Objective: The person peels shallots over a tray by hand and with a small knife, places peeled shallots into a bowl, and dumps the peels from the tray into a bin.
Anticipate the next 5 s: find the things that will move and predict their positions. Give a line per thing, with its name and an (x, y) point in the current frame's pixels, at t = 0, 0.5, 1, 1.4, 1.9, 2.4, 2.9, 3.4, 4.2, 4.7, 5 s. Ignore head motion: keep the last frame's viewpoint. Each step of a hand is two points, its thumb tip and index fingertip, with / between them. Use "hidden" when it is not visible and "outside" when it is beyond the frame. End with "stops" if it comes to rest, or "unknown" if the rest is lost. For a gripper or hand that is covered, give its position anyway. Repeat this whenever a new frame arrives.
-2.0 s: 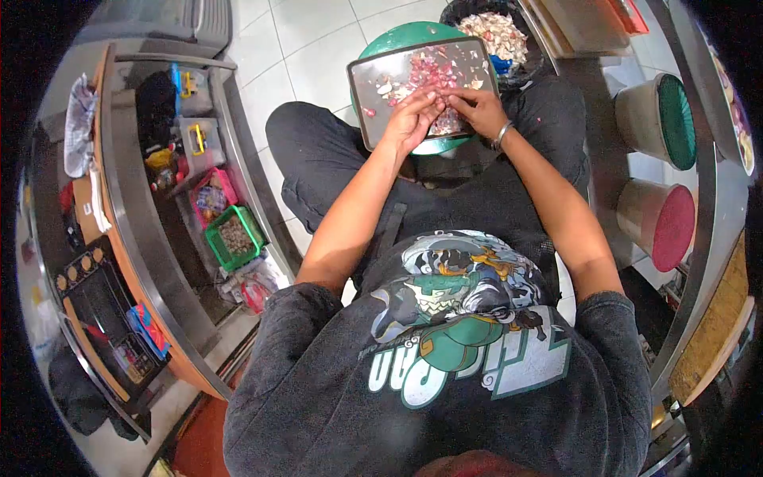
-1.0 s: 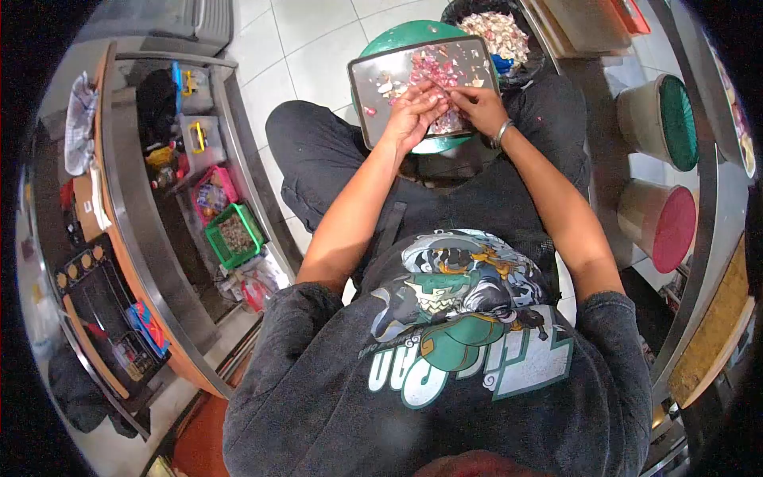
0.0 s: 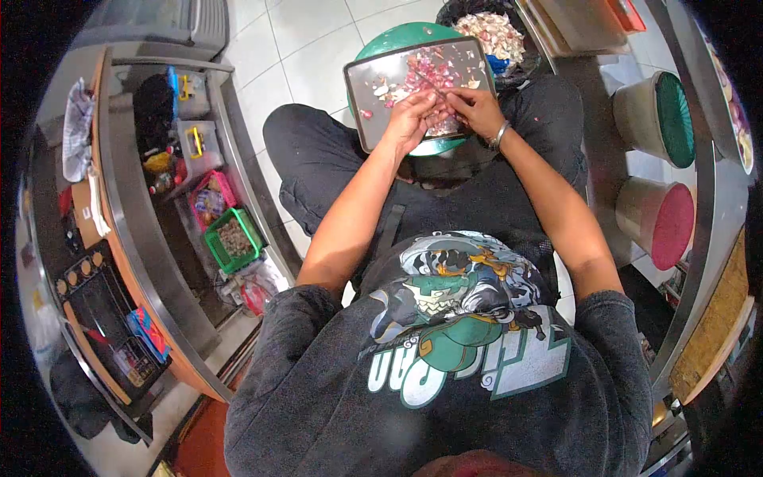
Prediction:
left hand: (431, 98)/(437, 93) (428, 97)/(430, 89) (428, 98)/(430, 92) (428, 97)/(430, 88) (425, 96)/(424, 90) (434, 102)/(432, 94) (436, 99)/(412, 77) (432, 96)/(410, 76) (427, 99)/(411, 84) stops

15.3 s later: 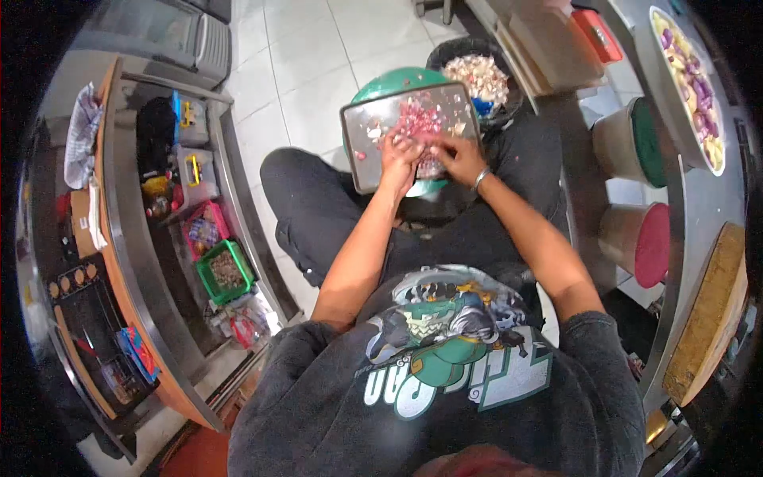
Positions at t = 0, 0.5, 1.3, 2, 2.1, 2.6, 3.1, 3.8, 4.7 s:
dark rectangular metal tray: (411, 136) (411, 136) (411, 136) (411, 136) (411, 136) (411, 136) (411, 136) (414, 137) (437, 102)
small paring knife: (423, 143) (429, 145) (437, 135) (421, 141) (423, 141) (437, 136) (491, 114) (483, 118) (504, 113)
small purple shallot: (417, 145) (417, 147) (419, 143) (418, 146) (418, 146) (424, 140) (593, 54) hidden hidden
left hand: (420, 149)/(403, 126) (422, 148)/(403, 126) (422, 143)/(403, 125) (422, 146)/(402, 124) (422, 146)/(402, 125) (425, 144)/(406, 123) (589, 62)/(580, 25) outside (379, 96)/(373, 84)
right hand: (434, 149)/(429, 139) (434, 150)/(429, 140) (441, 139)/(438, 131) (436, 149)/(428, 139) (437, 148)/(429, 138) (441, 141)/(436, 132) (484, 112)/(490, 110) (479, 140)/(490, 132) (505, 126)/(506, 123)

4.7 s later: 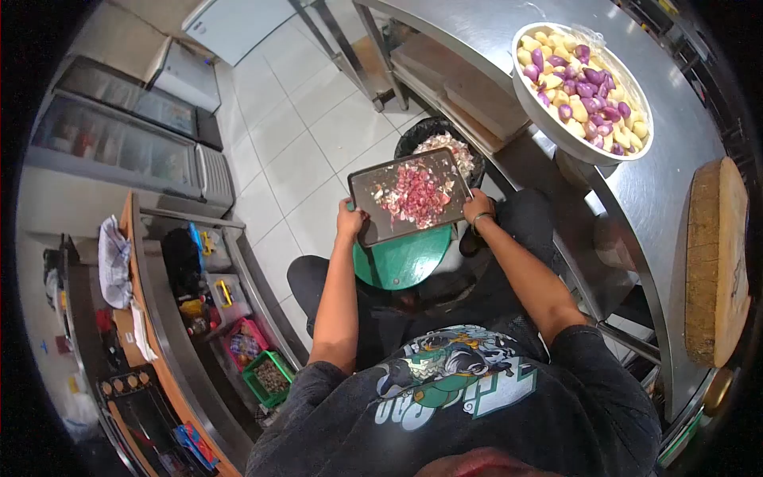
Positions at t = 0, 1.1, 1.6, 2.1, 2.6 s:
dark rectangular metal tray: (410, 197) (426, 176) (420, 180) (406, 207) (396, 221)
small paring knife: (464, 187) hidden hidden hidden (474, 226)
left hand: (359, 210)/(352, 200) (380, 139)/(382, 142) (376, 161)/(384, 161) (362, 236)/(357, 221) (351, 259)/(332, 255)
right hand: (468, 198)/(469, 195) (474, 203)/(479, 202) (478, 194)/(482, 200) (472, 202)/(469, 197) (478, 250)/(476, 209)

